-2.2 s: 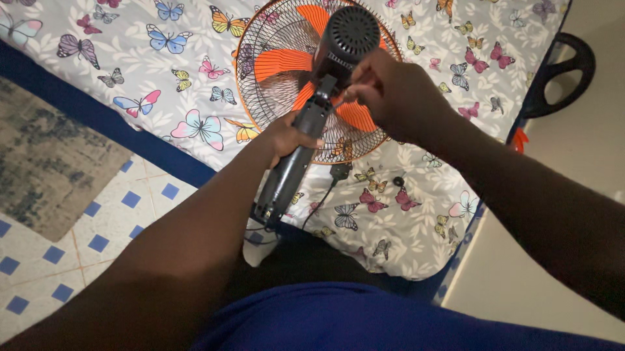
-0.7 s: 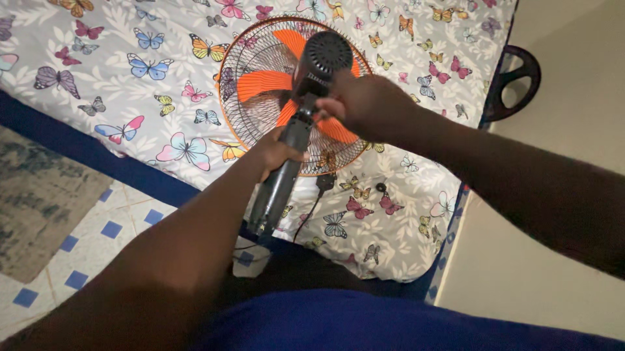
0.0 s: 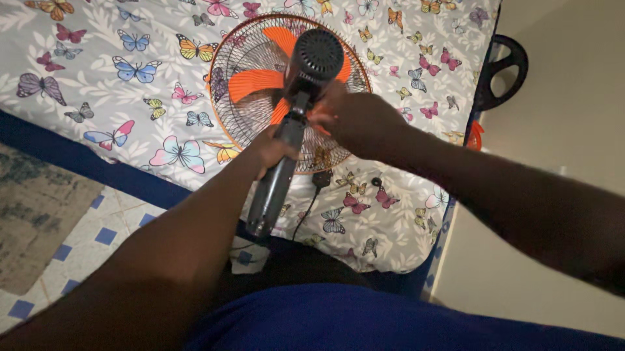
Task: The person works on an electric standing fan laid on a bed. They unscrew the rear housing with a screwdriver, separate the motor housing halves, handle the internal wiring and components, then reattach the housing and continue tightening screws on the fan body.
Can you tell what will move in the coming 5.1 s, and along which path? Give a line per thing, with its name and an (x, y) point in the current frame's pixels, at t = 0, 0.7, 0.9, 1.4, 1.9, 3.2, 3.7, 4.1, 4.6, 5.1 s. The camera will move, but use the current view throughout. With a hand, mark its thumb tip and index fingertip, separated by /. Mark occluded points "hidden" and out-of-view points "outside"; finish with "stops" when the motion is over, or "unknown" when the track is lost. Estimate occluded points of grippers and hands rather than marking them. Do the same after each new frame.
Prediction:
red-handled screwdriver: (318, 117) (322, 136) (321, 135) (320, 134) (323, 134) (324, 127) (318, 120) (321, 124) (320, 116) (316, 116)
left hand: (300, 157)/(292, 134) (305, 151)/(295, 137) (303, 155)/(294, 139) (307, 155)/(297, 143) (305, 155)/(293, 138) (306, 146)/(298, 134) (310, 146)/(308, 133) (309, 143)/(300, 135) (309, 146)/(300, 140) (312, 143)/(304, 135)
right hand: (317, 127)/(322, 108) (336, 150)/(333, 144) (334, 151)/(327, 141) (325, 138)/(332, 145) (328, 145)/(338, 131) (329, 129)/(333, 124) (321, 123)/(327, 115) (320, 130)/(328, 119) (324, 123)/(327, 93) (319, 121)/(329, 106)

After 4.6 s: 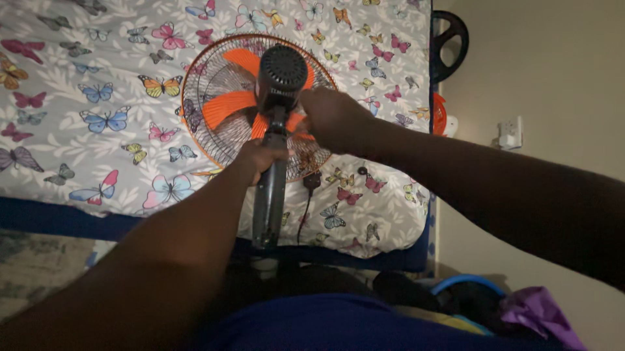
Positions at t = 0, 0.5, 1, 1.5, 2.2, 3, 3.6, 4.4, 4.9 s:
black electric fan with orange blades: (274, 114) (275, 113) (276, 111) (275, 112) (276, 105) (330, 127) (345, 144) (344, 149) (341, 153)
red-handled screwdriver: (299, 125) (295, 125) (299, 120) (361, 115) (367, 137) (373, 156) (357, 202) (341, 194) (343, 191)
left hand: (294, 154)/(283, 150) (296, 150)/(286, 145) (296, 152)/(287, 147) (288, 151)/(284, 158) (291, 150)/(286, 145) (315, 163)/(314, 148) (333, 186)/(320, 168) (339, 184)/(322, 178) (324, 176)/(312, 167)
right hand: (304, 130)/(300, 102) (299, 130)/(304, 114) (296, 124)/(300, 105) (362, 90)/(358, 96) (266, 85)/(248, 69) (373, 122)/(377, 123) (368, 167)/(365, 171) (344, 164)/(348, 169) (342, 166)/(350, 174)

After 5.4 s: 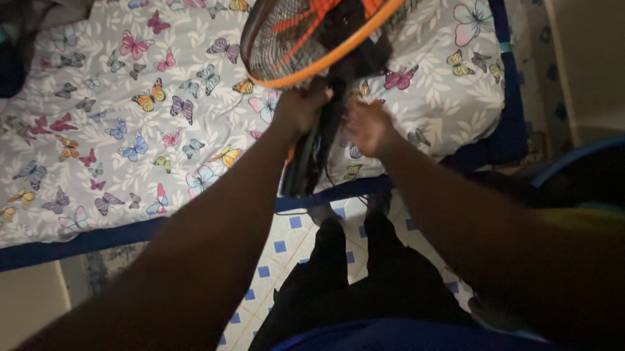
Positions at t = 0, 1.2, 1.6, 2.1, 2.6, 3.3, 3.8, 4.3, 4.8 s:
black electric fan with orange blades: (337, 60) (337, 60) (331, 72) (333, 69) (335, 68) (333, 56) (296, 28) (212, 30) (223, 68)
red-handled screwdriver: (352, 122) (353, 139) (371, 123) (356, 143) (353, 142) (383, 91) (381, 52) outside outside
left hand: (332, 94)/(320, 100) (340, 101)/(316, 104) (338, 111)/(314, 104) (343, 105)/(328, 110) (354, 115)/(341, 124) (345, 114)/(330, 105) (312, 79)/(310, 88) (242, 63)/(255, 70) (243, 92)/(261, 101)
right hand: (350, 96)/(351, 100) (341, 115)/(339, 110) (360, 89)/(355, 87) (342, 118)/(340, 117) (340, 128)/(336, 120) (381, 34)/(375, 52) outside/(360, 9) outside (191, 34)/outside

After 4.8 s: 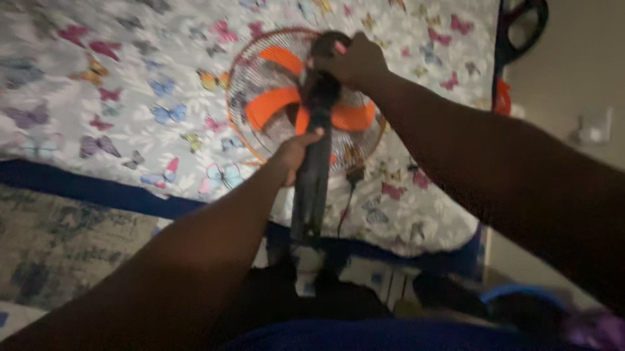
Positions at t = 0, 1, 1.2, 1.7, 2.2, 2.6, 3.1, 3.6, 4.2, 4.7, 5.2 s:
black electric fan with orange blades: (316, 102) (319, 119) (321, 116) (324, 124) (328, 123) (326, 120) (319, 114) stops
red-handled screwdriver: (342, 51) (337, 214) (347, 213) (389, 150) (376, 152) (405, 164) (365, 187) (363, 189) (390, 151) (369, 157) (363, 162)
left hand: (322, 129)/(327, 142) (320, 177)/(325, 186) (325, 171)/(331, 183) (319, 170)/(328, 182) (309, 168)/(329, 178) (332, 175)/(333, 179) (325, 183)/(323, 179) (325, 184)/(323, 177) (325, 185)/(326, 183) stops
right hand: (313, 67)/(335, 46) (315, 197)/(317, 213) (330, 196)/(338, 214) (377, 148)/(383, 153) (370, 156)/(377, 156) (388, 158)/(388, 157) (340, 176)/(340, 176) (335, 176)/(340, 176) (390, 143)/(402, 129) (363, 152)/(374, 137) (357, 160)/(371, 134)

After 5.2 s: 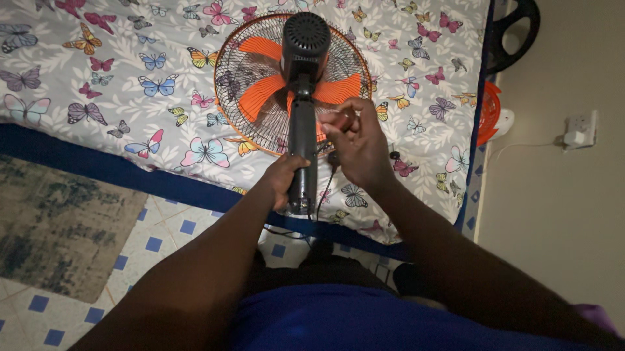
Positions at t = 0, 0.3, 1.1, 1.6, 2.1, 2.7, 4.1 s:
black electric fan with orange blades: (301, 91) (301, 91) (301, 93) (301, 92) (301, 92) (301, 93) (339, 79)
red-handled screwdriver: (334, 130) (333, 127) (333, 134) (336, 131) (340, 133) (340, 170) (362, 143)
left hand: (308, 162)/(308, 159) (306, 163)/(305, 160) (306, 164)/(305, 160) (305, 164)/(305, 159) (306, 165)/(307, 158) (304, 164)/(306, 158) (365, 167)/(327, 138)
right hand: (328, 128)/(342, 102) (324, 126)/(325, 97) (330, 133)/(337, 118) (335, 128)/(341, 117) (332, 129)/(344, 115) (324, 157)/(325, 159) (355, 136)/(333, 135)

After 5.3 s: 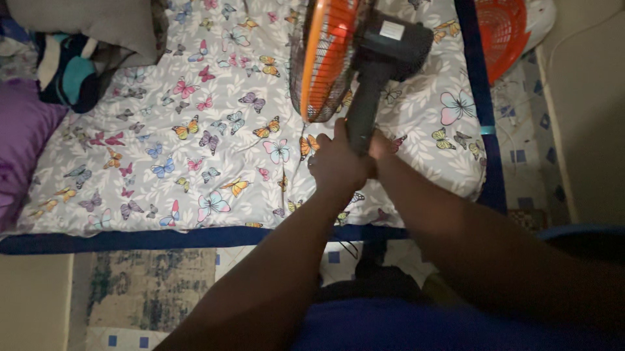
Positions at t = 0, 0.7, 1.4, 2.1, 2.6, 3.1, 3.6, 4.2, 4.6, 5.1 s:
black electric fan with orange blades: (361, 70) (378, 91) (374, 99) (374, 107) (373, 106) (375, 104) (375, 102) (376, 98) (383, 76) (324, 75)
red-handled screwdriver: (394, 145) (384, 151) (377, 153) (374, 167) (371, 176) (373, 184) (389, 177) (401, 161) (404, 134) (399, 90)
left hand: (373, 164)/(342, 121) (363, 168)/(334, 139) (341, 170)/(329, 150) (349, 180)/(348, 182) (336, 167)/(346, 176) (339, 162)/(348, 173) (346, 156)/(351, 170) (366, 176)/(357, 169) (363, 161)/(366, 161) (308, 151)/(328, 152)
right hand: (356, 116)/(342, 122) (384, 129)/(382, 132) (369, 103)/(373, 115) (358, 138)/(361, 146) (351, 147)/(356, 156) (345, 155)/(345, 158) (383, 124)/(384, 138) (406, 102)/(398, 113) (428, 80)/(401, 99) (383, 15)/(377, 36)

